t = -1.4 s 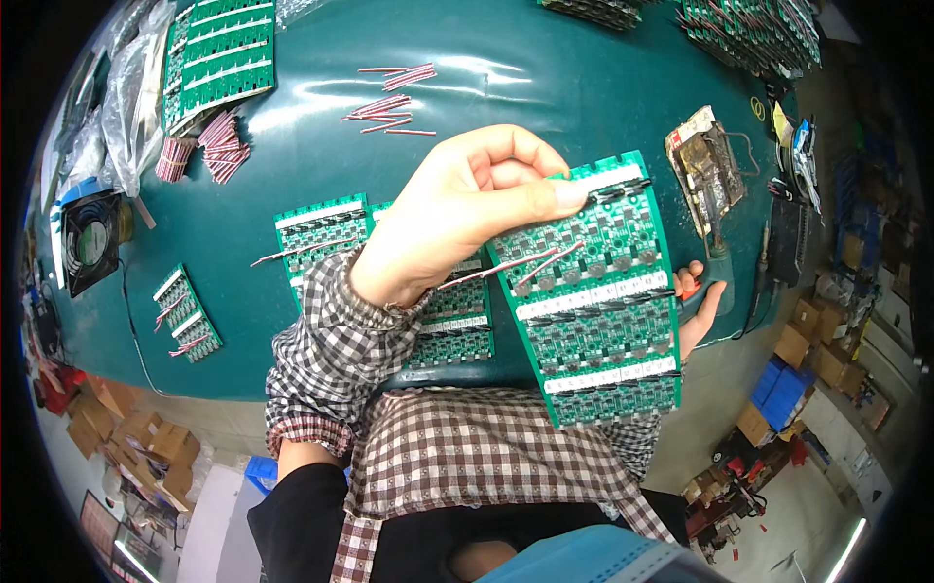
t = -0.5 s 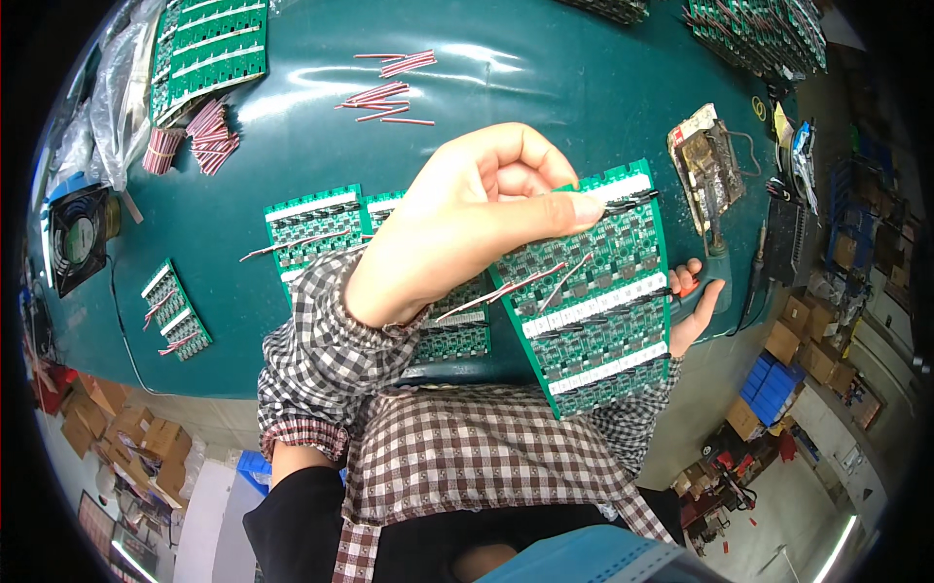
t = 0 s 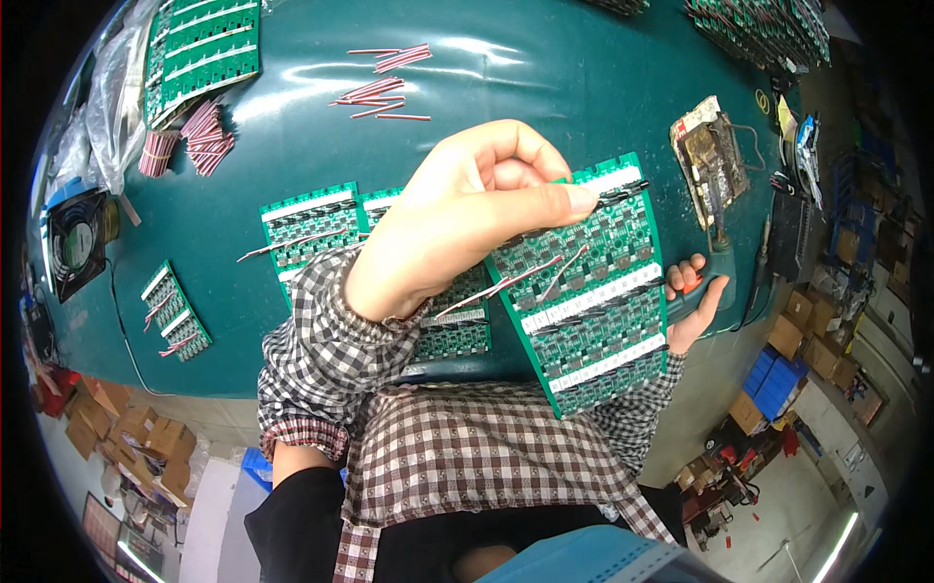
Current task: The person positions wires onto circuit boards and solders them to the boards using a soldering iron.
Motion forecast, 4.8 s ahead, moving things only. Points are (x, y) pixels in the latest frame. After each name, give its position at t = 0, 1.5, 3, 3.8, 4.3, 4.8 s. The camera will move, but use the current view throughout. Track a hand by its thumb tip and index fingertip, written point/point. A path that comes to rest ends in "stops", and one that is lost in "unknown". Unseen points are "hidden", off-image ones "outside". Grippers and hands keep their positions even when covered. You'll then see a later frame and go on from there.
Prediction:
green circuit board panel: (581, 289) (538, 260) stops
teal soldering gun: (718, 259) (662, 243) (715, 299) (692, 283) (677, 288) (720, 280)
short red and white wire: (403, 117) (403, 117) (508, 172) (460, 113) stops
short red and white wire: hidden hidden hidden (575, 177) (572, 177) (549, 122)
left hand: (578, 200)/(565, 187) (492, 258)/(496, 165) (490, 187)/(486, 166) (570, 184)/(571, 179) (557, 172)/(570, 178) (529, 105)/(565, 62)
right hand: (726, 279)/(698, 262) (663, 267)/(632, 231) (714, 319)/(684, 294) (693, 312)/(653, 284) (672, 320)/(637, 287) (716, 303)/(688, 273)

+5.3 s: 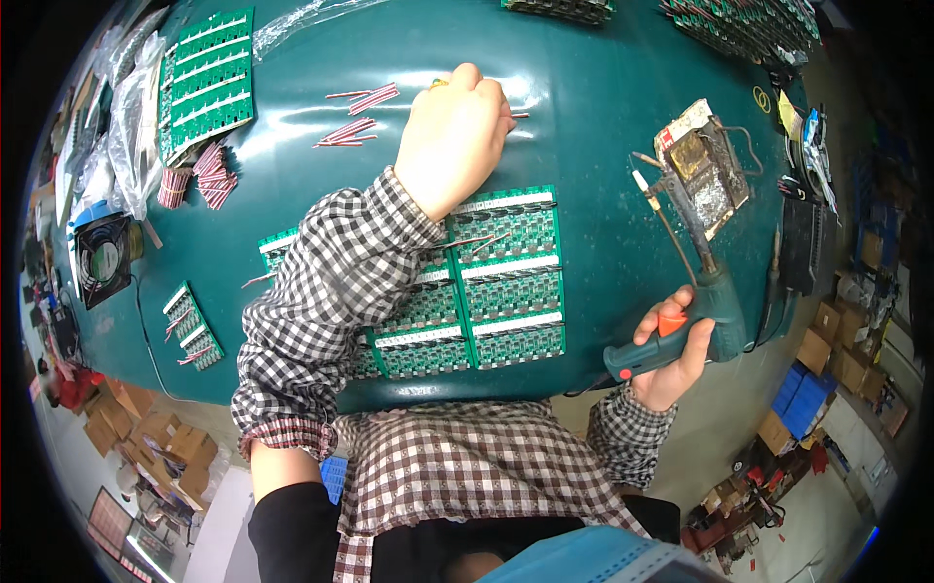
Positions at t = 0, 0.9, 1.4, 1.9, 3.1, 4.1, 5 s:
teal soldering gun: (715, 297) (642, 281) (640, 288) (640, 297) (689, 308) (693, 334) (662, 332)
short red and white wire: (515, 115) (500, 218) (503, 244) (505, 247) hidden (528, 236) hidden
left hand: (505, 122)/(493, 113) (499, 225)/(495, 220) (490, 249)/(495, 243) (486, 251)/(493, 242) (492, 265)/(514, 248) (510, 240)/(510, 236) (506, 235)/(502, 233)
right hand: (709, 322)/(682, 294) (649, 307)/(615, 280) (649, 317)/(616, 286) (647, 324)/(613, 297) (692, 332)/(659, 306) (680, 364)/(663, 327) (643, 358)/(635, 331)

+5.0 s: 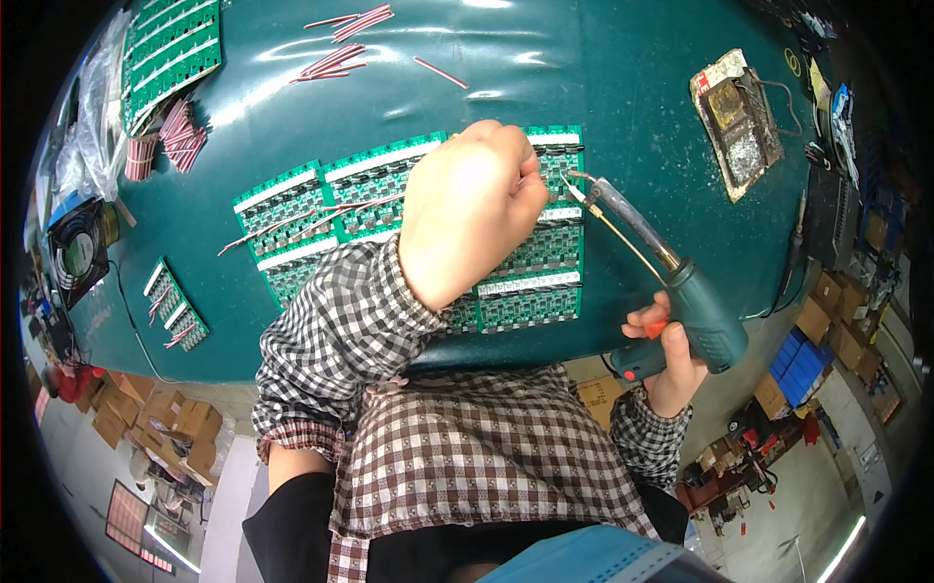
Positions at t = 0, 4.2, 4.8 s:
right hand: (674, 323)/(664, 290) (650, 328)/(656, 294) (664, 328)/(664, 294)

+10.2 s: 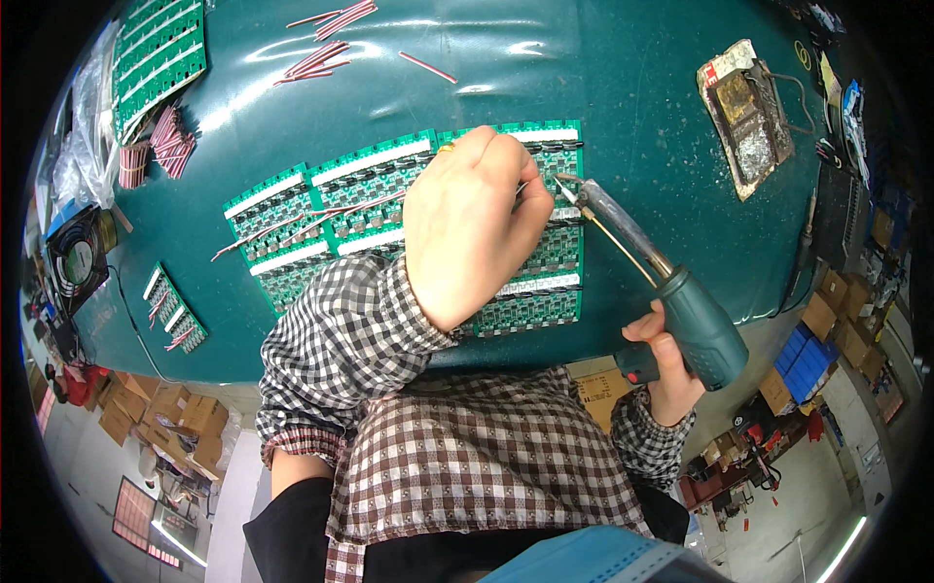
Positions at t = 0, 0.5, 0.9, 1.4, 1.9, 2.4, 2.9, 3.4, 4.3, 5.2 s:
teal soldering gun: (687, 300) (724, 288) (727, 289) (735, 286) (746, 270) (723, 222) (758, 292) (740, 301) (715, 305) (700, 301)
short red and white wire: (428, 67) (428, 67) (428, 67) (439, 71) (609, 236) (612, 259) hidden hidden hidden hidden
left hand: (525, 182)/(520, 180) (412, 120)/(409, 98) (359, 94)/(349, 84) (430, 65)/(428, 49) (589, 244)/(582, 228) (591, 269)/(594, 249) (523, 172)/(522, 165) (536, 174)/(535, 168) unknown
right hand: (656, 338)/(658, 299) (709, 316)/(689, 284) (709, 314)/(694, 283) (716, 317)/(700, 280) (720, 305)/(698, 256) (642, 261)/(675, 211) (740, 325)/(725, 274) (722, 336)/(706, 287) (689, 336)/(682, 295) (669, 335)/(671, 296)

